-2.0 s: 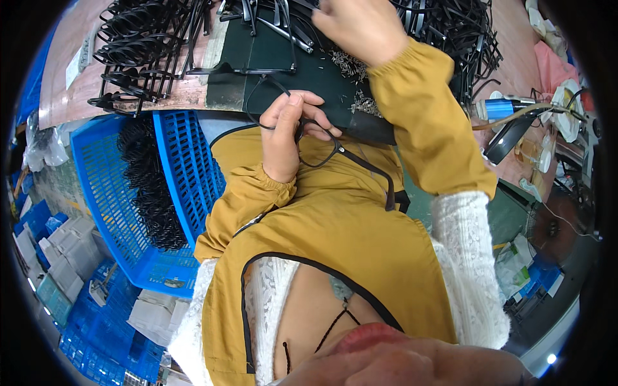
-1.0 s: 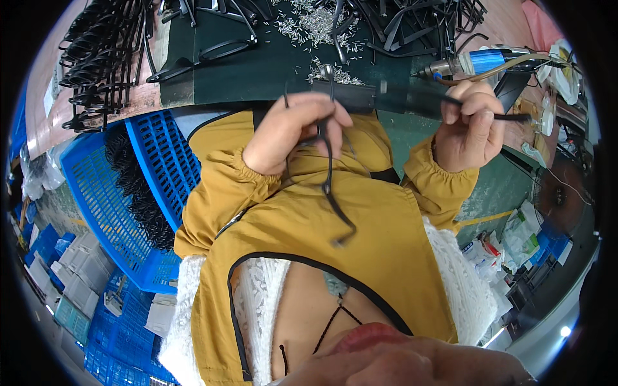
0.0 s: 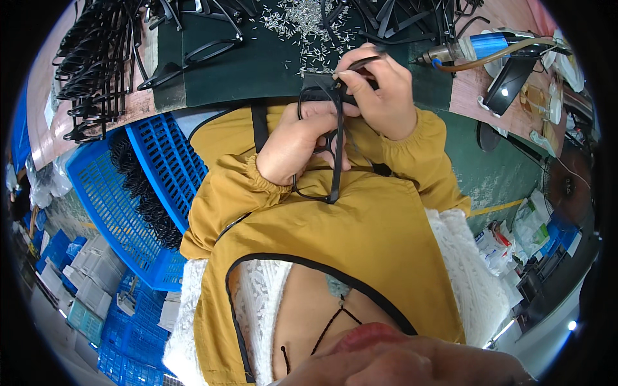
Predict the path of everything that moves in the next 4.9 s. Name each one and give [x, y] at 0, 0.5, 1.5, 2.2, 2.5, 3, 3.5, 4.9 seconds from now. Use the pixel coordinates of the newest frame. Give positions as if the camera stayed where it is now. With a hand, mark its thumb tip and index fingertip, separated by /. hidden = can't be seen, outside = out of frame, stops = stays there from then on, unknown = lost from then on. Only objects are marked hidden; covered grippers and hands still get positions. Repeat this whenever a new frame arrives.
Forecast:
blue electric screwdriver: [488, 45] [488, 45] [443, 75] [452, 29] [454, 31] [447, 37] [445, 45] [479, 26]
black eyeglass frame: [326, 143] [329, 115] [332, 153] [303, 127] [313, 119] [333, 136] [330, 150] [158, 71]
black temple arm: [365, 62] [329, 15] [277, 64] [271, 21] [388, 157] [384, 194] [373, 221] hidden
left hand: [333, 118]/[355, 114] [336, 82]/[346, 61] [340, 118]/[348, 115] [286, 99]/[324, 81] [327, 105]/[328, 78] [334, 120]/[348, 104] [330, 141]/[349, 115] [157, 84]/[105, 65]
right hand: [345, 72]/[345, 67] [516, 68]/[514, 53] [472, 87]/[441, 43] [486, 4]/outside [490, 7]/outside [483, 12]/outside [469, 21]/outside [483, 20]/[478, 16]

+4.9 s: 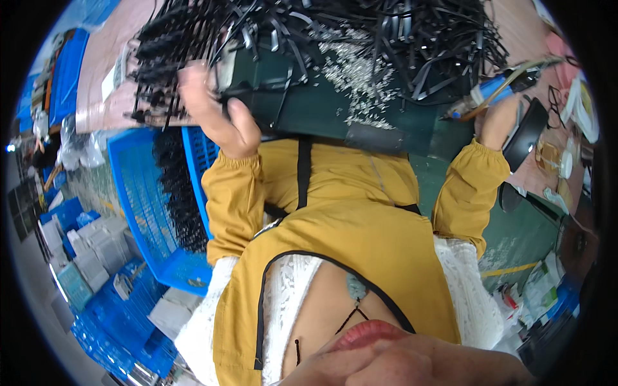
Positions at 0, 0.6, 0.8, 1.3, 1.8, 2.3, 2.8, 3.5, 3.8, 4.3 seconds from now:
blue electric screwdriver: [495, 90] [504, 108] stops
black eyeglass frame: hidden hidden hidden [342, 102] [335, 169] [315, 149] [302, 129] [327, 136] [351, 119] [358, 177]
black temple arm: hidden hidden hidden [424, 135] [417, 117] [387, 138] [370, 175] [386, 192] [389, 186] [366, 177]
left hand: [233, 101]/[194, 71] outside outside [341, 83]/[324, 52] [359, 175]/[342, 147] [344, 147]/[327, 123] [312, 110]/[320, 109] [320, 109]/[345, 124] [362, 90]/[367, 120] [369, 158]/[387, 159]
right hand: [503, 83]/[500, 78] [486, 73]/[495, 65] [506, 89]/[507, 80] [408, 129]/[414, 131] [379, 122]/[385, 117] [374, 135]/[369, 121] [346, 26]/[351, 23] [398, 125]/[394, 117] [424, 125]/[426, 118] [391, 128]/[391, 121]

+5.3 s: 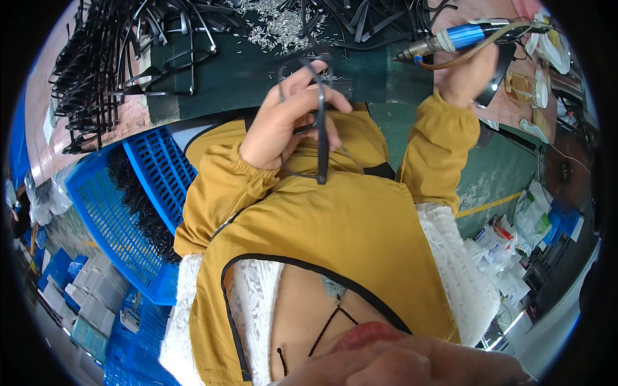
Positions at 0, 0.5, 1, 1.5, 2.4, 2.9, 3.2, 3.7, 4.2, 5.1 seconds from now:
blue electric screwdriver: [465, 37] [415, 18] [425, 27] [405, 63] [411, 25] [400, 39] [397, 42] [422, 46] [467, 39] [468, 45]
black eyeglass frame: [311, 125] [305, 146] [317, 155] [318, 154] [263, 107] [306, 152] [317, 151] [305, 152] [124, 197] hidden
black temple arm: [322, 121] [307, 146] [307, 160] [304, 159] [291, 100] [370, 125] [370, 127] [370, 129] [173, 154] hidden
black temple arm: [307, 24] [242, 64] [258, 76] [261, 79] [226, 78] [348, 213] [359, 217] [348, 215] [126, 112] hidden
left hand: [310, 80]/[323, 63] [304, 117]/[322, 114] [322, 125]/[330, 121] [322, 120]/[333, 116] [278, 99]/[279, 66] [315, 133]/[328, 110] [314, 141]/[332, 114] [306, 133]/[323, 114] [136, 181]/[117, 169] [184, 9]/[174, 3]
right hand: [498, 43]/[488, 31] outside [457, 2]/outside [406, 60]/[396, 39] outside [417, 4]/outside [414, 10]/[391, 3] [428, 20]/[404, 25] [498, 47]/[459, 19] [435, 34]/[435, 34]

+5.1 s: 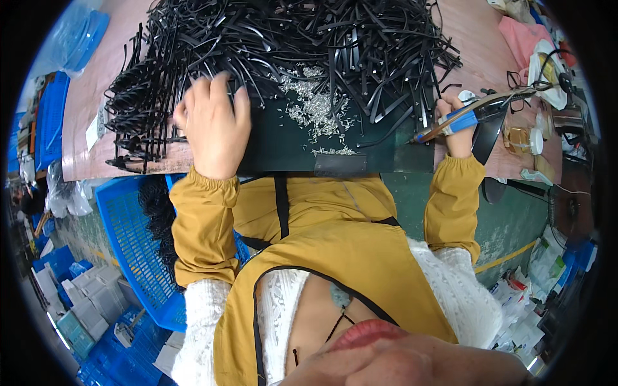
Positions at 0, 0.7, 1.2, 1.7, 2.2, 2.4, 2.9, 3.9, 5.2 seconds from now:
black eyeglass frame: hidden hidden [300, 160] [307, 192] [315, 198] [315, 200] [271, 169] [323, 201] [319, 201]
black temple arm: [441, 95] [449, 215] [415, 151] [364, 142] [379, 141] [376, 144] [345, 170] [330, 204] [328, 199]
black temple arm: hidden hidden hidden hidden hidden hidden hidden [385, 144] [338, 125]
left hand: [241, 82]/[233, 73] outside [284, 138]/[299, 123] [325, 198]/[304, 175] [338, 201]/[317, 183] [338, 199]/[318, 186] [277, 163]/[270, 143] [329, 184]/[352, 191] [326, 173]/[342, 166]
right hand: [440, 103]/[440, 102] [427, 208]/[425, 201] [390, 143]/[387, 134] [350, 148]/[348, 143] [349, 148]/[350, 144] [348, 150]/[348, 147] [329, 140]/[316, 125] [353, 155]/[352, 149] [374, 149]/[372, 139]

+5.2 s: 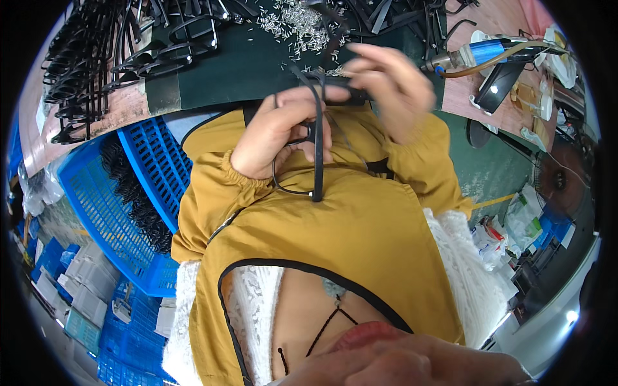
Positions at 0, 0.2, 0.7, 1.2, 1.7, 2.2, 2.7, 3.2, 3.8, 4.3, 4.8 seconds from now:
blue electric screwdriver: [487, 51] [487, 51] [442, 27] [447, 64] [452, 66] [442, 69] [440, 76] [435, 49] [435, 26] [436, 29] [437, 43]
black eyeglass frame: [307, 138] [324, 122] [299, 139] [330, 151] [328, 151] [328, 151] [327, 150] [323, 152] [288, 99] [330, 142] [329, 145]
black temple arm: [319, 135] [339, 115] [303, 146] [315, 158] [313, 159] [319, 161] [316, 160] [319, 162] [323, 93] [356, 142] [363, 150]
black temple arm: [333, 39] [328, 22] [233, 64] [275, 65] [270, 66] [269, 61] [270, 63] [278, 50] [353, 135] [376, 205] [372, 208]
left hand: [316, 101]/[336, 92] [331, 79]/[335, 60] [298, 107]/[323, 103] [338, 117]/[346, 114] [336, 113]/[346, 110] [330, 110]/[341, 107] [331, 109]/[340, 109] [325, 113]/[335, 105] [319, 100]/[304, 71] [338, 122]/[344, 119] [333, 124]/[346, 112]
right hand: [385, 71]/[382, 59] [525, 86]/[523, 70] [491, 10]/outside [477, 60]/[450, 24] [479, 53]/[459, 40] [465, 68]/[442, 42] [452, 74]/[434, 51] [462, 37]/[434, 23] outside outside [474, 9]/[445, 6]

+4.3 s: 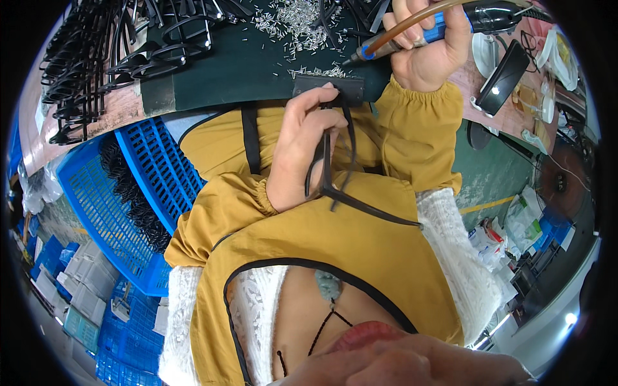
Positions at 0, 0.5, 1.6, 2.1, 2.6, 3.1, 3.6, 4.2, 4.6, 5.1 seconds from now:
blue electric screwdriver: [435, 28] [435, 42] [400, 34] [431, 43] [427, 50] [446, 87] [446, 87] [437, 40] [410, 41] [410, 39]
black eyeglass frame: [324, 145] [323, 147] [317, 153] [335, 149] [323, 150] [310, 147] [319, 149] [312, 151] stops
black temple arm: [351, 145] [359, 152] [377, 137] [380, 137] [376, 134] [377, 135] [367, 114] [382, 125] stops
black temple arm: [372, 209] [367, 213] [362, 226] [380, 216] [367, 222] [354, 223] stops
left hand: [333, 124]/[339, 121] [327, 126]/[342, 113] [321, 139]/[339, 119] [325, 137]/[346, 114] [320, 135]/[340, 115] [320, 126]/[335, 109] [321, 131]/[342, 113] [323, 133]/[339, 114] [322, 135]/[339, 117] [320, 135]/[335, 120]
right hand: outside [474, 6]/[444, 4] outside/[397, 1] [455, 5]/[438, 7] [438, 15]/[422, 11] [383, 106]/[364, 125] [363, 114]/[359, 113] [477, 36]/outside [427, 22]/[393, 2] [424, 6]/[405, 7]

